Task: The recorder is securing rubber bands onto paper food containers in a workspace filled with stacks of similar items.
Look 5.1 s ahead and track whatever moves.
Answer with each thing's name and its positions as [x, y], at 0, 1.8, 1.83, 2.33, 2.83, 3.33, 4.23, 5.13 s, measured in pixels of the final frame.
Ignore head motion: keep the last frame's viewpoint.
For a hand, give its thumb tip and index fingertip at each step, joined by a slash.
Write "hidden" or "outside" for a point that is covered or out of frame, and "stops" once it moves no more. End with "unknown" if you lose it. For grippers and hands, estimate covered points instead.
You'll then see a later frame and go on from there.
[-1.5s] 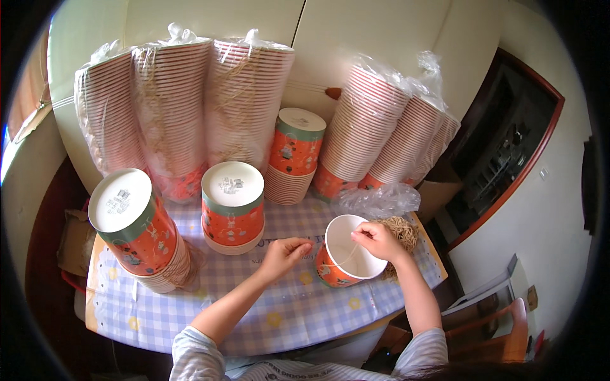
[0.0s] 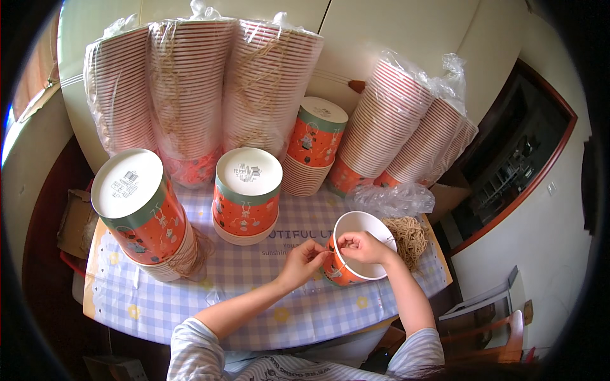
piece of tan twine: [334, 251] [352, 238] [353, 237] [351, 233] [351, 231] [329, 235] [326, 235] [323, 235]
left hand: [326, 253]/[324, 253] [345, 255]/[342, 248] [345, 255]/[342, 248] [345, 242]/[344, 239] [336, 231]/[338, 234] [325, 230]/[322, 233] [327, 246]/[324, 241] [320, 236]/[316, 236]
right hand: [339, 252]/[334, 249] [359, 221]/[358, 224] [359, 220]/[358, 224] [357, 229]/[358, 228] [333, 252]/[333, 245] [335, 248]/[335, 243] [334, 235]/[333, 232] [327, 238]/[328, 237]

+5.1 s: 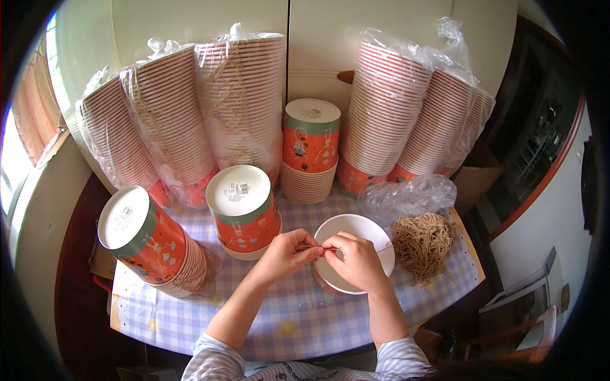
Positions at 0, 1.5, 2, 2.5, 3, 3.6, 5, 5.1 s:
right hand: [325, 250]/[327, 249] [328, 248]/[331, 245] [327, 246]/[331, 246] [329, 245]/[331, 242] [328, 256]/[321, 254] [328, 261]/[321, 260] [327, 245]/[332, 243] [328, 245]/[332, 244]

